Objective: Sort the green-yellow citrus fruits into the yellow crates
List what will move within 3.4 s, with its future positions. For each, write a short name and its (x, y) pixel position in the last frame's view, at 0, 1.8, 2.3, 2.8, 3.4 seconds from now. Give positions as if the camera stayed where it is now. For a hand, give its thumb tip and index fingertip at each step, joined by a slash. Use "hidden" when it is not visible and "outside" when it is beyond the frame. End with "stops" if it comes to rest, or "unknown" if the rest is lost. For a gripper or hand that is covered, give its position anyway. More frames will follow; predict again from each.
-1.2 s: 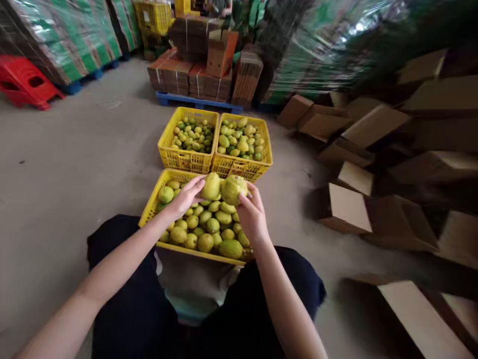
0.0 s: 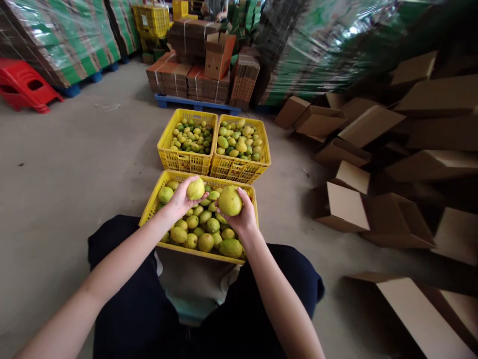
small green-yellow citrus fruit: (196, 189) (203, 197) (207, 183) (212, 181) (211, 187)
large green-yellow citrus fruit: (230, 201) (229, 199) (232, 190) (233, 185) (231, 191)
left hand: (200, 176)/(201, 180) (205, 188)/(210, 190) (217, 195)/(206, 172) (209, 186)/(207, 173) (213, 189)/(210, 183)
right hand: (233, 187)/(230, 190) (236, 189)/(223, 195) (221, 200)/(240, 184) (233, 194)/(243, 183) (237, 188)/(232, 188)

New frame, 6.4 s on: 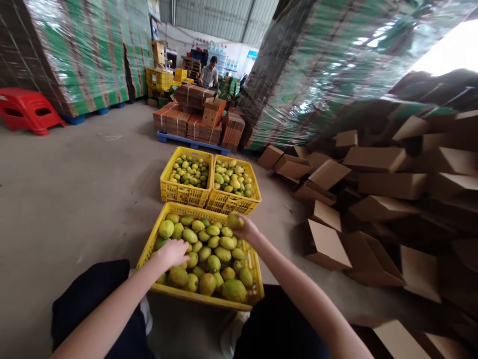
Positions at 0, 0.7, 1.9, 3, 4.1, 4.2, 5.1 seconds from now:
large yellowish citrus fruit: hidden hidden hidden (243, 228) (243, 227) (240, 228) (253, 226)
left hand: (187, 257)/(186, 252) (184, 244)/(192, 244) (196, 259)/(198, 245) (186, 269)/(192, 260) (225, 236)/(220, 214) (222, 233)/(221, 214) (235, 242)/(229, 217)

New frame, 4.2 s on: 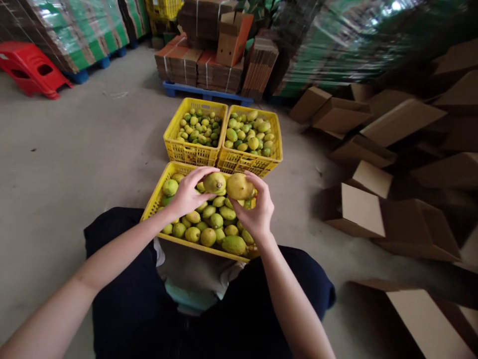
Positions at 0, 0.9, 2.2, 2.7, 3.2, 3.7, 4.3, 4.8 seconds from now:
small pointed green-yellow citrus fruit: (214, 182) (222, 186) (215, 190) (211, 181) (214, 180) (210, 182) (203, 185) (194, 182)
large yellowish citrus fruit: (239, 186) (254, 184) (234, 197) (235, 190) (233, 196) (238, 196) stops
left hand: (218, 191)/(217, 171) (229, 202)/(226, 174) (220, 190)/(216, 194) (218, 192)/(214, 172) (215, 181)/(216, 176) (209, 172)/(218, 177) (198, 167)/(210, 176) (187, 170)/(195, 168)
right hand: (233, 195)/(242, 176) (249, 195)/(255, 180) (237, 182)/(230, 194) (222, 200)/(239, 180) (236, 186)/(234, 180) (248, 187)/(238, 187) (256, 180)/(240, 183) (251, 181)/(241, 183)

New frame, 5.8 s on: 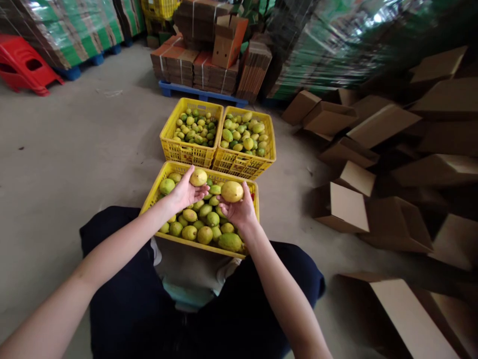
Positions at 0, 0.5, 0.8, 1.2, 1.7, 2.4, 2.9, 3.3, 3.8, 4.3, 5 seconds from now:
small pointed green-yellow citrus fruit: (199, 177) (208, 180) (208, 181) (213, 182) (212, 173) (210, 175) (206, 176) (207, 185) (202, 188) (208, 188) (207, 188)
large yellowish citrus fruit: (232, 191) (228, 191) (234, 187) (235, 184) (232, 180) (230, 186) (227, 184) (228, 191) (232, 197) (229, 192) (229, 193)
left hand: (193, 167)/(209, 179) (216, 189)/(209, 172) (212, 193)/(207, 172) (213, 195)/(209, 171) (205, 176)/(206, 166) (205, 172)/(207, 170) (209, 173)/(209, 173) (204, 176)/(211, 173) (201, 176)/(211, 185) (215, 198)/(214, 180) (215, 184)/(213, 179)
right hand: (240, 182)/(222, 188) (230, 183)/(229, 185) (222, 196)/(242, 181) (228, 193)/(244, 176) (236, 186)/(241, 177) (232, 186)/(231, 185) (238, 183)/(234, 180) (235, 183)/(228, 181) (236, 185)/(226, 188) (218, 196)/(228, 182) (219, 196)/(227, 182)

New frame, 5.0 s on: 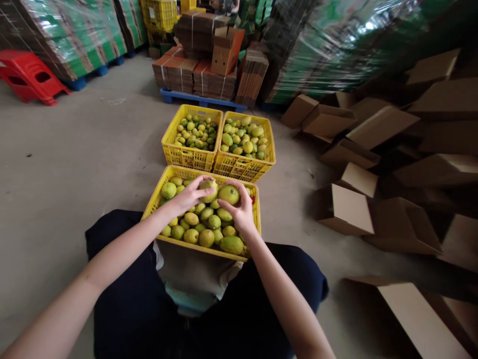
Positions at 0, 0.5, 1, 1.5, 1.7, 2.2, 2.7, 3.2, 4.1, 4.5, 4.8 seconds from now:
small pointed green-yellow citrus fruit: (208, 190) (200, 189) (201, 198) (202, 210) (228, 201) (227, 214) (228, 218) (221, 204) (225, 196) (227, 192) (232, 185)
large yellowish citrus fruit: (229, 195) (229, 200) (204, 198) (201, 196) (199, 195) (204, 201) (209, 211) (201, 199) (209, 196) (207, 183) (212, 181)
left hand: (215, 186)/(213, 182) (199, 176)/(208, 184) (203, 184)/(211, 184) unknown
right hand: (219, 198)/(227, 184) (231, 186)/(223, 193) (209, 194)/(210, 184) (193, 214)/(202, 198) (218, 206)/(225, 191) (217, 211)/(220, 206) (218, 218)/(220, 212) (217, 190)/(219, 196) unknown

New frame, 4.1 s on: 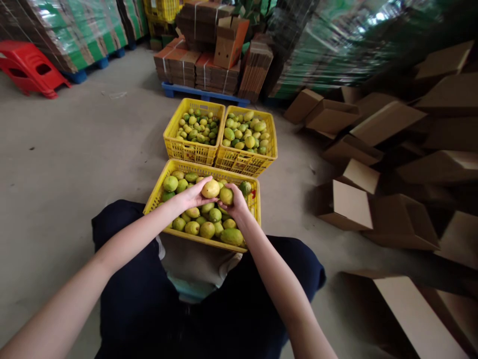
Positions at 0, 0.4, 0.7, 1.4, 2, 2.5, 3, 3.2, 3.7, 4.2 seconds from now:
small pointed green-yellow citrus fruit: (227, 188) (229, 184) (234, 177) (236, 176) (222, 183) (216, 187) (214, 175) (213, 170) (213, 174) (215, 170)
large yellowish citrus fruit: (211, 188) (209, 175) (214, 173) (216, 173) (204, 174) (205, 179) (227, 183) (242, 177) (235, 180) (236, 177)
left hand: (213, 177)/(217, 185) (219, 180)/(211, 167) (223, 185)/(218, 161) (212, 171)/(213, 165) (199, 161)/(208, 168) (200, 165)/(213, 174) (218, 176)/(220, 167) (219, 183)/(211, 152) (220, 187)/(218, 166) (213, 172)/(212, 164)

